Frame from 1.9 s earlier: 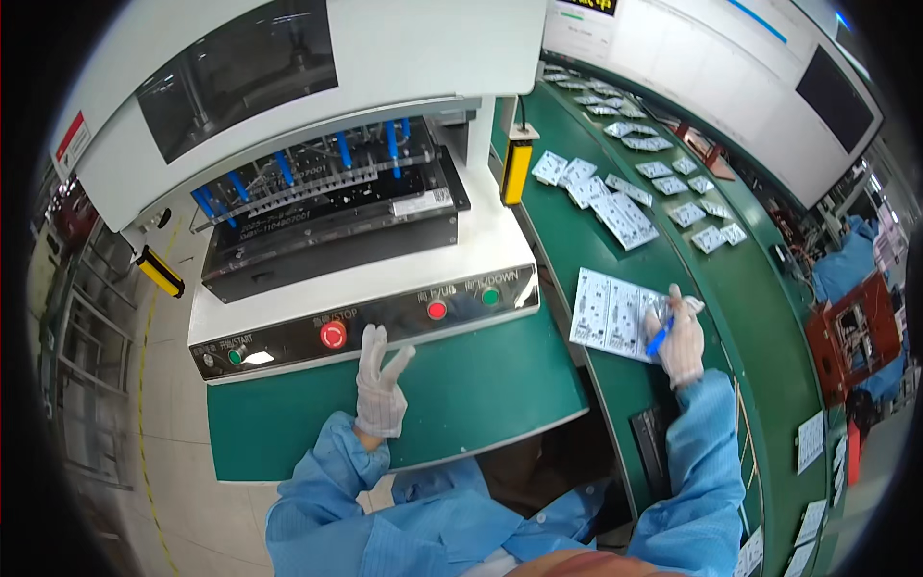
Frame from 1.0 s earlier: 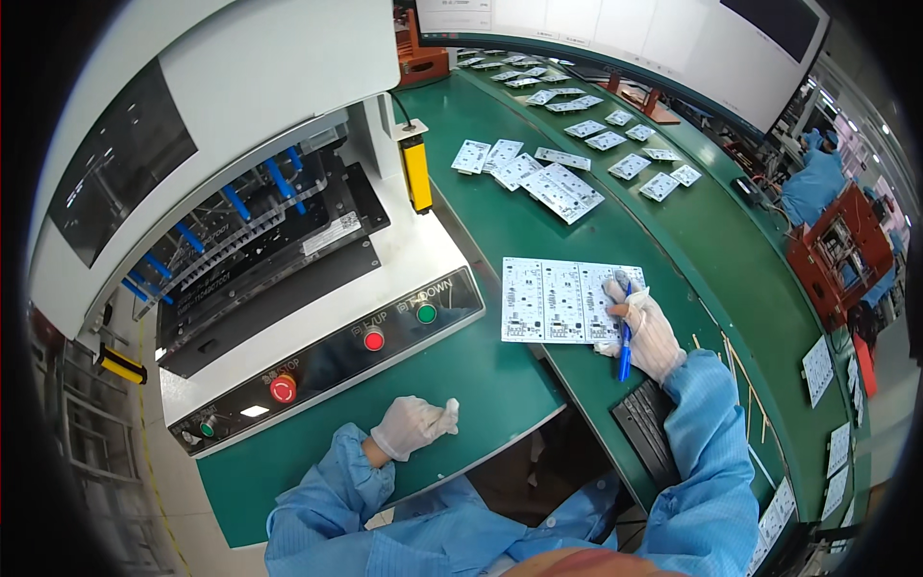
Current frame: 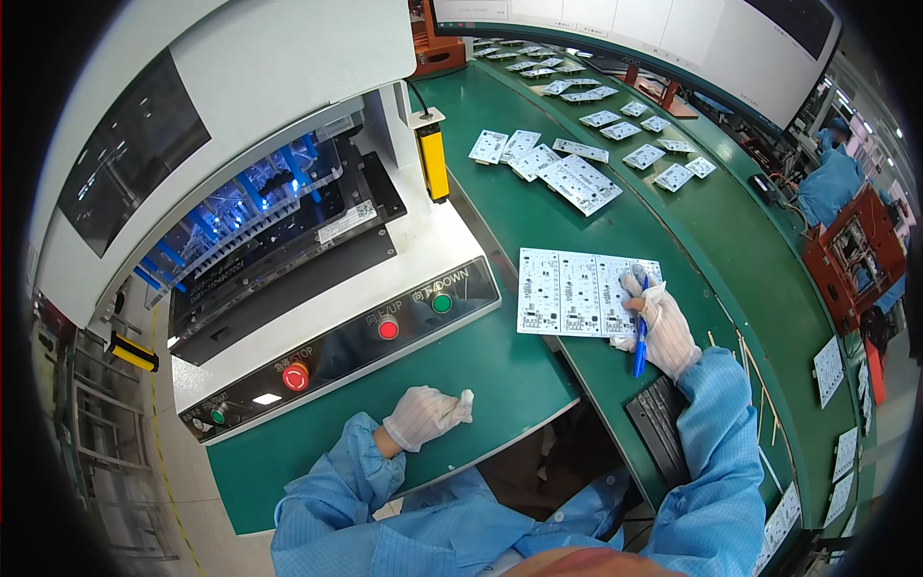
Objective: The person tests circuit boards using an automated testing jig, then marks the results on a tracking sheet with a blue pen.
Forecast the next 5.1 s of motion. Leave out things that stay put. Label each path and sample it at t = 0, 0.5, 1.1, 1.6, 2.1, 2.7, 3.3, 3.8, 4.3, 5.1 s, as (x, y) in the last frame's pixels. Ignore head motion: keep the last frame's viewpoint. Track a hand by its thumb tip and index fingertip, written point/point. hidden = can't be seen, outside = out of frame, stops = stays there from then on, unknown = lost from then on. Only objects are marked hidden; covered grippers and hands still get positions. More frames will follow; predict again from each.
blue pen: (640, 338) (641, 339) (641, 338) (643, 346) (656, 344) (678, 340) (496, 287) (304, 207) (275, 228) (452, 373)
four-board circuit panel: hidden hidden hidden hidden (239, 219) (262, 192) (309, 400) (394, 427) stops
four-board circuit panel: (588, 294) (588, 295) (589, 294) (588, 293) (588, 283) (607, 268) (359, 220) (246, 210) (246, 219) (253, 218)
left hand: (467, 409)/(471, 402) (470, 414)/(454, 417) (473, 416)/(450, 418) (473, 408)/(461, 418) (459, 399)/(471, 387) (242, 215)/(243, 195) (267, 424)/(263, 412) (283, 427)/(275, 403) (237, 400)/(230, 380) (213, 427)/(205, 416)
right hand: (615, 344)/(629, 303) (618, 343)/(631, 302) (618, 341)/(631, 305) (618, 341)/(631, 300) (642, 294)/(639, 274) (650, 313)/(648, 293) (442, 245)/(426, 215) (266, 212)/(277, 192) (245, 229)/(262, 217) (453, 319)/(471, 320)

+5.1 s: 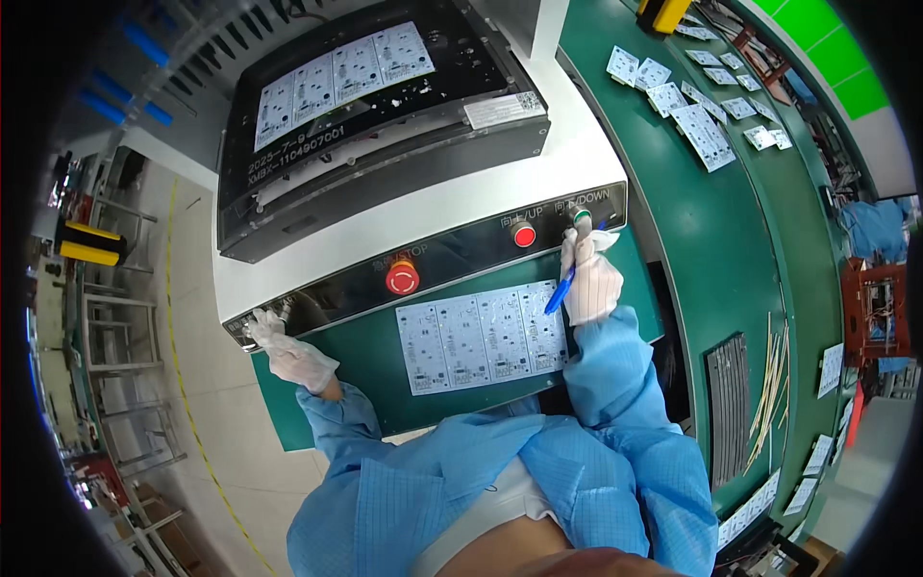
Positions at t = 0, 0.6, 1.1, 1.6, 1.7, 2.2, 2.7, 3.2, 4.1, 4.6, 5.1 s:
blue pen: (564, 286) (494, 413) (740, 479) (725, 496) (724, 493) (734, 491) (751, 513) (756, 518) (742, 497) (751, 504) (741, 462)
four-board circuit panel: (482, 338) (482, 338) (740, 365) (749, 407) (747, 407) (743, 404) (736, 403) (731, 397) (710, 411) (776, 368) hidden
left hand: (265, 334)/(250, 318) (312, 326)/(281, 316) (703, 295)/(734, 300) (790, 355)/(790, 367) (790, 356)/(786, 368) (779, 345)/(782, 360) (766, 335)/(774, 354) (771, 318)/(775, 349) (755, 345)/(751, 351) (784, 309)/(779, 315) (814, 376)/(832, 355)
right hand: (579, 232)/(591, 236) (472, 366)/(466, 350) (772, 472)/(786, 418) (742, 479)/(745, 493) (746, 461)/(752, 473) (756, 472)/(757, 467) (772, 492)/(766, 490) (784, 500)/(786, 480) (759, 466)/(771, 466) (782, 467)/(778, 451) (767, 425)/(772, 428)

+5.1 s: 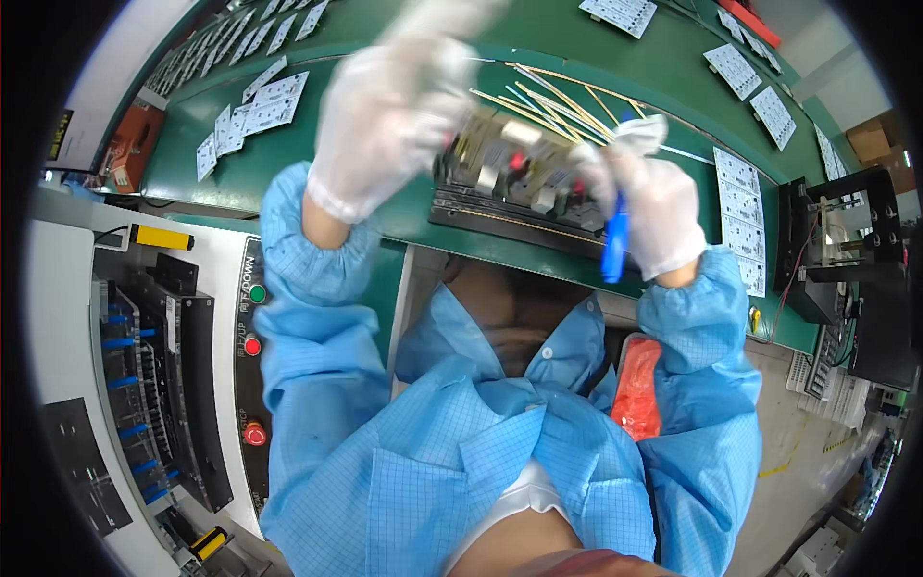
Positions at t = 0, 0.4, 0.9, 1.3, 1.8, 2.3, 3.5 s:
blue pen: (617, 234) (608, 206) (708, 157) (536, 6) outside (630, 26) (645, 25)
four-board circuit panel: (620, 12) (620, 12) (620, 12) (620, 12) (620, 12) (617, 8) (594, 3)
pair of small circuit boards: (440, 26) (532, 146) (374, 3) (372, 10) (370, 7) (374, 3) (345, 15)
pair of small circuit boards: (526, 166) (522, 189) (645, 146) (479, 11) outside outside outside
left hand: (481, 91)/(490, 33) (531, 154)/(504, 147) (373, 8)/(366, 9) (397, 26)/(391, 12) (396, 24)/(398, 8) (386, 8)/outside (432, 55)/(429, 1)
right hand: (589, 170)/(605, 162) (591, 159)/(611, 158) (673, 104)/(680, 115) outside outside (616, 10)/(633, 21) (622, 13)/(631, 16)

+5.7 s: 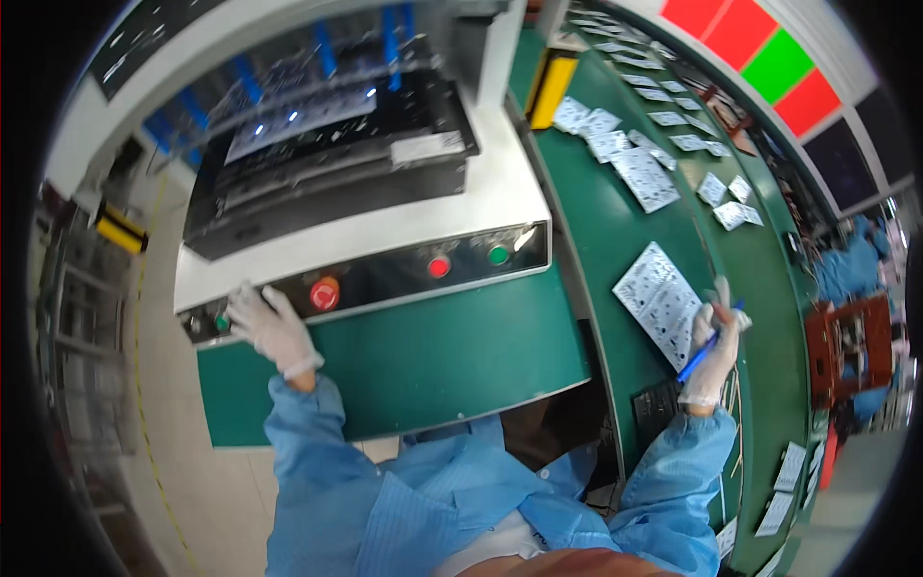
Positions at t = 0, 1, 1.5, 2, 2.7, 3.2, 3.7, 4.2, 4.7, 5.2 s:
blue pen: (704, 351) (490, 319) (598, 447) (712, 461) (718, 447) (716, 449) (720, 430) (666, 356) (703, 350) (704, 338)
bunch of thin board edge strips: (736, 433) (736, 433) (736, 433) (719, 410) (727, 405) (732, 416) (741, 422) stops
left hand: (266, 291)/(243, 281) (211, 313)/(200, 307) (291, 281)/(297, 251) (297, 280)/(287, 253) (289, 282)/(283, 251) (290, 284)/(286, 252) (293, 289)/(292, 257) (289, 303)/(286, 262) (264, 296)/(252, 260) (267, 300)/(254, 270)
right hand: (705, 315)/(710, 299) (495, 286)/(492, 271) (607, 394)/(639, 377) (713, 444)/(739, 439) (724, 431)/(734, 425) (733, 435)/(737, 434) (736, 390)/(736, 376) (652, 339)/(681, 302) (698, 316)/(690, 299) (708, 312)/(709, 285)

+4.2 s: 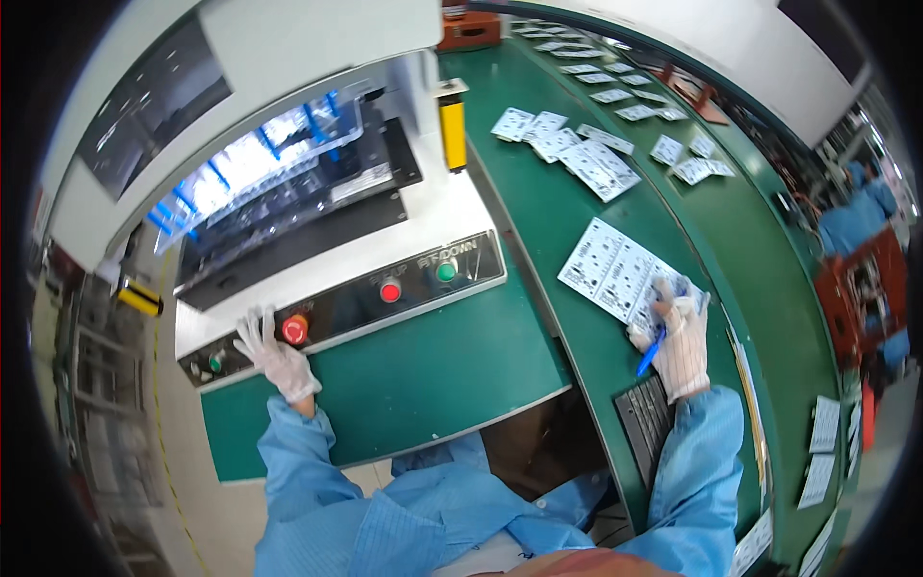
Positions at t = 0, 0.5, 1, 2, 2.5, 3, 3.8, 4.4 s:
blue pen: (653, 348) (694, 334) (690, 320) (643, 430) (495, 408) (582, 370) (656, 349) (657, 350)
four-board circuit panel: (629, 280) (632, 291) (622, 301) (630, 301) (630, 301) (630, 301) (616, 291) (616, 288)
left hand: (276, 344)/(267, 306) (252, 339)/(237, 307) (252, 341)/(236, 315) (493, 309)/(501, 277) (496, 305)/(441, 255) (302, 297)/(304, 277) (196, 372)/(216, 354) (200, 373)/(220, 353)
right hand: (636, 333)/(657, 288) (678, 298)/(669, 282) (687, 291)/(685, 262) (599, 380)/(633, 309) (485, 375)/(474, 366) (568, 345)/(581, 314) (638, 343)/(651, 311) (644, 331)/(651, 300)

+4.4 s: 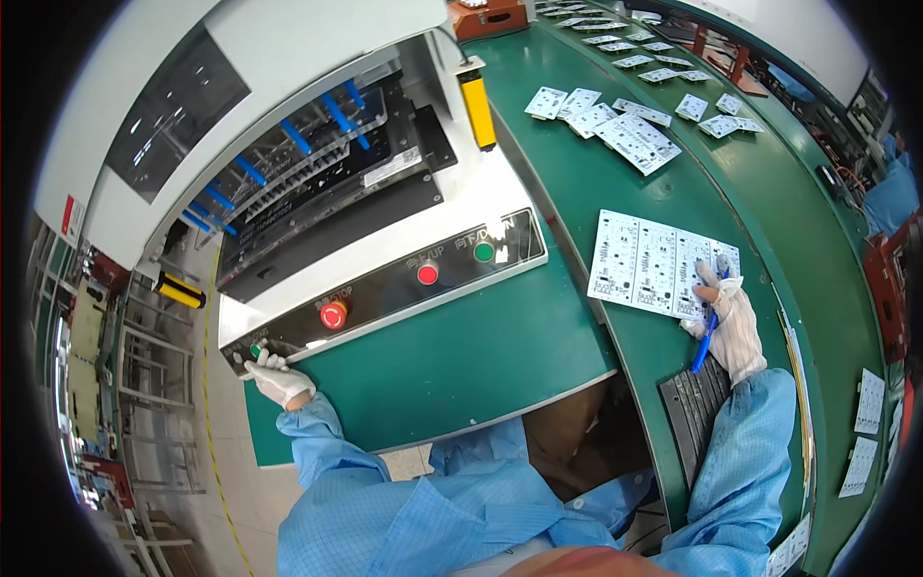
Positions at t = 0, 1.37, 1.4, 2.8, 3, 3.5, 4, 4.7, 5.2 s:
blue pen: (707, 335) (717, 335) (716, 335) (716, 340) (718, 340) (725, 343) (699, 328) (353, 157) (327, 184)
four-board circuit panel: hidden hidden hidden hidden (296, 163) (311, 151) (320, 267) (402, 377) (402, 377)
four-board circuit panel: (663, 268) (669, 264) (669, 264) (667, 263) (667, 262) (677, 261) (606, 189) (305, 163) (300, 168)
left hand: (243, 361)/(264, 342) (244, 360)/(267, 343) (244, 360)/(266, 343) (243, 359)/(266, 340) (249, 346)/(269, 337) (302, 164)/(299, 141) (264, 299)/(266, 275) (293, 342)/(286, 324) (272, 346)/(279, 326)
right hand: (692, 314)/(699, 281) (704, 311)/(705, 283) (704, 313)/(705, 284) (700, 316)/(707, 289) (705, 310)/(713, 284) (727, 291)/(720, 277) (664, 266)/(672, 240) (327, 166)/(339, 141) (294, 187)/(306, 173)

